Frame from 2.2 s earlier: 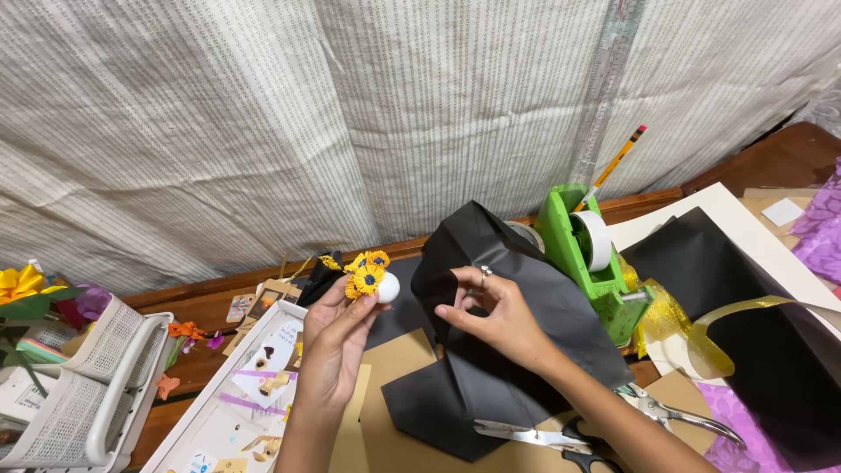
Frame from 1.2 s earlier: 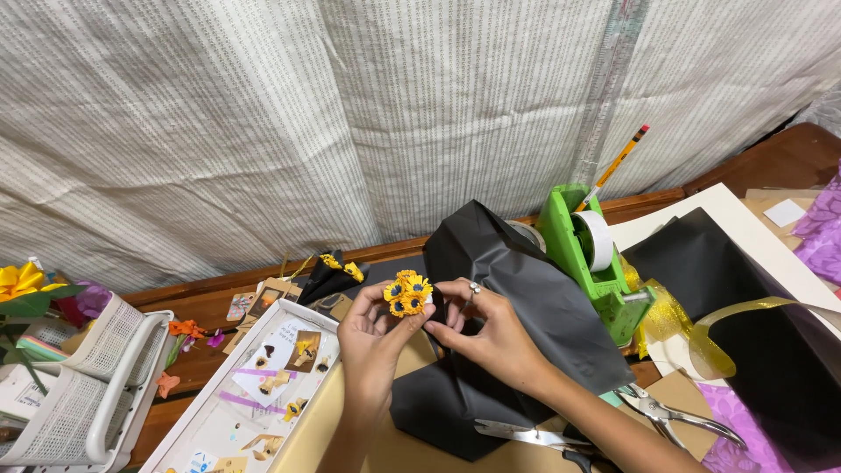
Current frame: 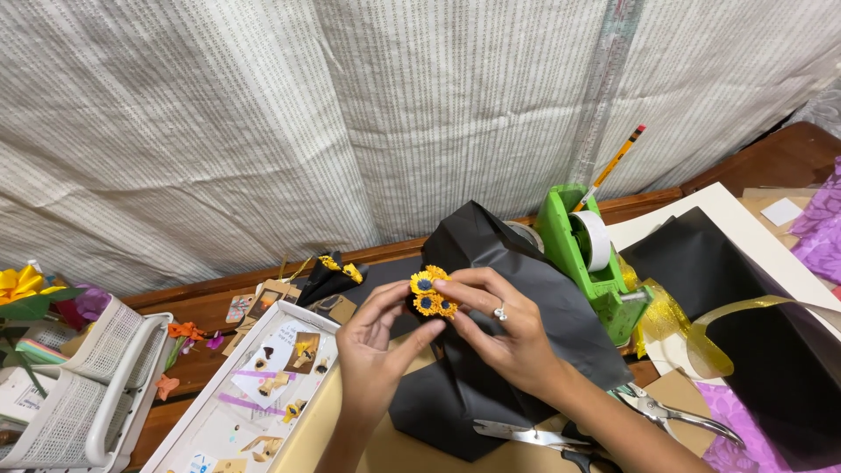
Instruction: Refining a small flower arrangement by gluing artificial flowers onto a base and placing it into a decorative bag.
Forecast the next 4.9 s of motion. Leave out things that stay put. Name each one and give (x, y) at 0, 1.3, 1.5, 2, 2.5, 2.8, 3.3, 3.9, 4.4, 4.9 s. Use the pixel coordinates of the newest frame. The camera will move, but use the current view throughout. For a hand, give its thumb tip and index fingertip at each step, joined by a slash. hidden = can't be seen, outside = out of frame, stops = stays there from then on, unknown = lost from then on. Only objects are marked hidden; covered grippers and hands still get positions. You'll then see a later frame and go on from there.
white foam ball with yellow sunflowers: (431, 293) (432, 294) (437, 291) (434, 296) (440, 302) (438, 311) (423, 299) (427, 326) (428, 298) (430, 299)
small black paper cone: (423, 315) (423, 315) (426, 315) (425, 318) (424, 324) (413, 327) (425, 338) (417, 335) (423, 325) (424, 325)
left hand: (440, 327)/(415, 285) (438, 325)/(417, 282) (443, 328)/(429, 281) (438, 327)/(427, 283) (443, 332)/(433, 294) (435, 338)/(420, 293) (423, 326)/(434, 291) (431, 345)/(424, 293) (440, 325)/(431, 299) (443, 326)/(435, 298)
right hand: (454, 309)/(438, 283) (451, 316)/(446, 294) (457, 308)/(454, 285) (457, 314)/(444, 297) (457, 319)/(452, 283) (456, 325)/(454, 294) (457, 337)/(455, 290) (451, 360)/(454, 308) (447, 314)/(445, 291) (449, 304)/(446, 293)

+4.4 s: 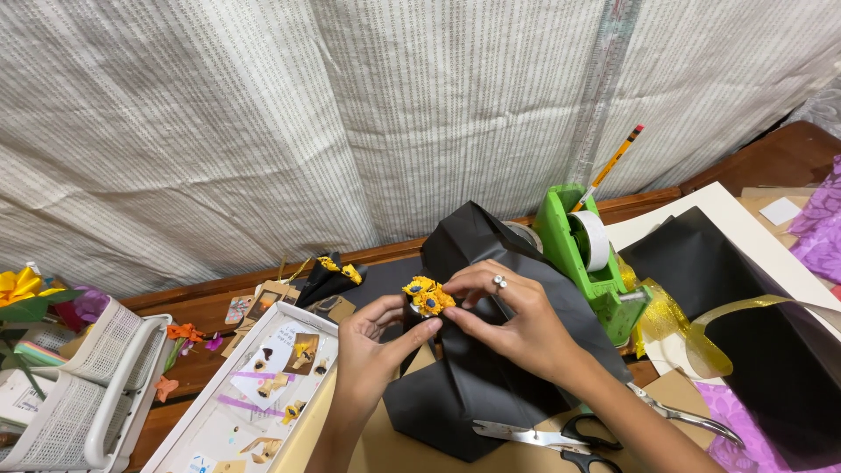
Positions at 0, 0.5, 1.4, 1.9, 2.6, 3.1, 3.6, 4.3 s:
small black paper cone: (422, 325) (422, 326) (440, 384) stops
left hand: (439, 325)/(430, 299) (442, 326)/(434, 298) (434, 318)/(429, 293) (441, 327)/(433, 297) (418, 315)/(427, 293) (427, 317)/(421, 297) (433, 319)/(431, 295) (432, 322)/(430, 298)
right hand: (446, 313)/(444, 291) (448, 304)/(445, 293) (435, 328)/(428, 263) (444, 313)/(425, 293) (437, 327)/(428, 268) (437, 311)/(432, 295) (434, 320)/(443, 301) (435, 319)/(432, 303)

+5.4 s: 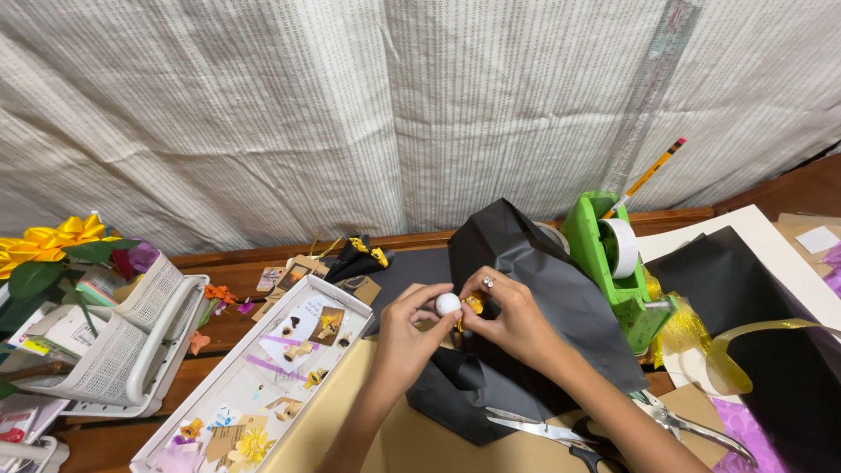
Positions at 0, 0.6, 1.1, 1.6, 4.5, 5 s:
white foam ball with yellow sunflowers: (448, 306) (423, 286) (426, 289) (448, 299) (486, 263) (488, 264)
small yellow sunflower: (473, 305) (484, 293) (446, 321) stops
left hand: (459, 313)/(454, 287) (426, 293)/(414, 269) (421, 290)/(420, 271) (446, 305)/(439, 297) unknown
right hand: (460, 306)/(466, 302) (469, 292)/(467, 287) (456, 301)/(446, 295) (454, 308)/(446, 288) (494, 265)/(490, 253) (497, 265)/(492, 253)

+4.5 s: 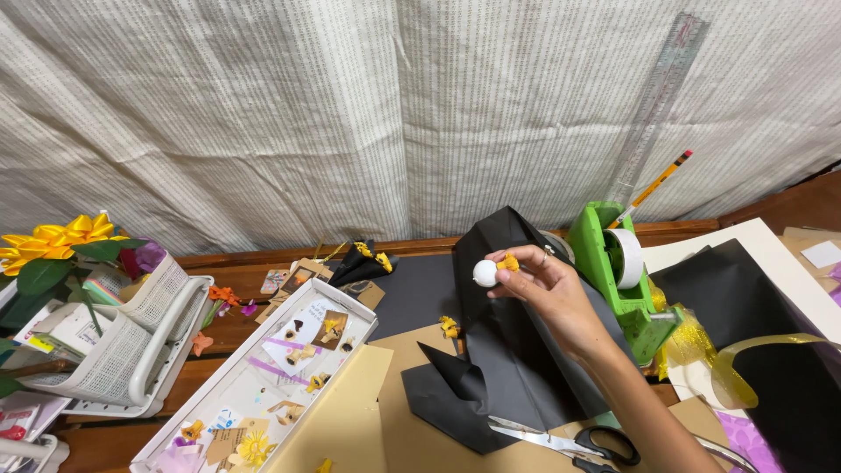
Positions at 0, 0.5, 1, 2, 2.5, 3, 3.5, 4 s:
blue hot glue gun: hidden hidden (63, 441) (178, 383) (166, 371) (183, 362) (155, 376) (157, 370)

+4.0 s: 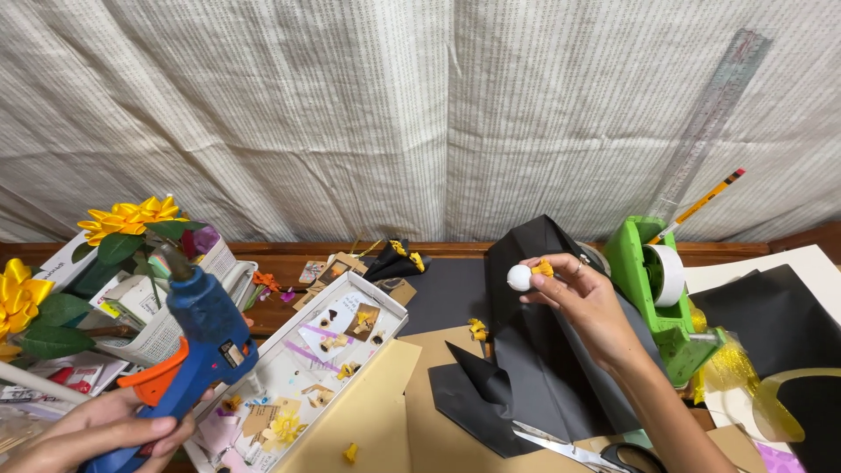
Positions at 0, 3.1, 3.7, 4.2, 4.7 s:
white foam ball with yellow sunflowers: (526, 276) (534, 277) (529, 298) (507, 315) (498, 317)
right hand: (535, 280)/(529, 271) (544, 279)/(536, 268) (542, 309)/(538, 287) (525, 325)/(514, 299) (516, 324)/(504, 316)

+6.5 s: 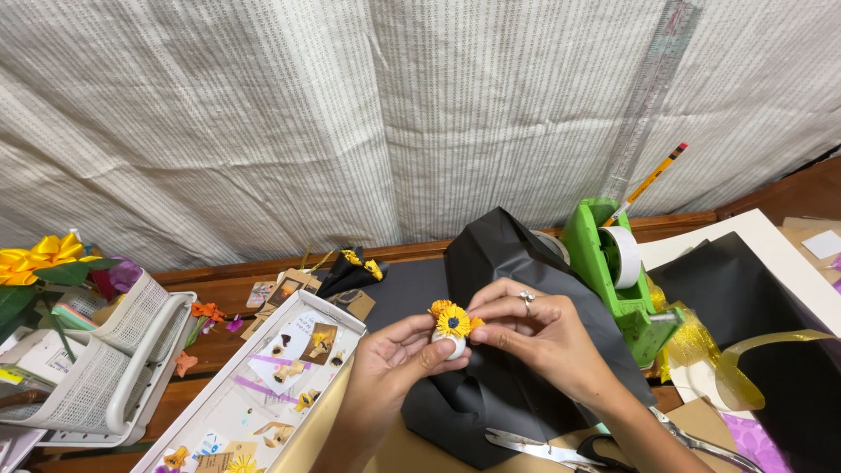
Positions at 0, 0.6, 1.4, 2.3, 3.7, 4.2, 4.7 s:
white foam ball with yellow sunflowers: (449, 328) (371, 287) (221, 401) (233, 414) (285, 365) (316, 356) (333, 355)
small yellow sunflower: hidden (440, 333) (395, 308) hidden hidden hidden hidden
left hand: (451, 344)/(459, 320) (376, 301)/(383, 271) (227, 416)/(231, 370) unknown
right hand: (476, 334)/(463, 320) (446, 333)/(426, 314) (387, 317)/(379, 310) (461, 370)/(415, 369) (283, 394)/(271, 346) (323, 396)/(310, 322) (336, 368)/(319, 333)

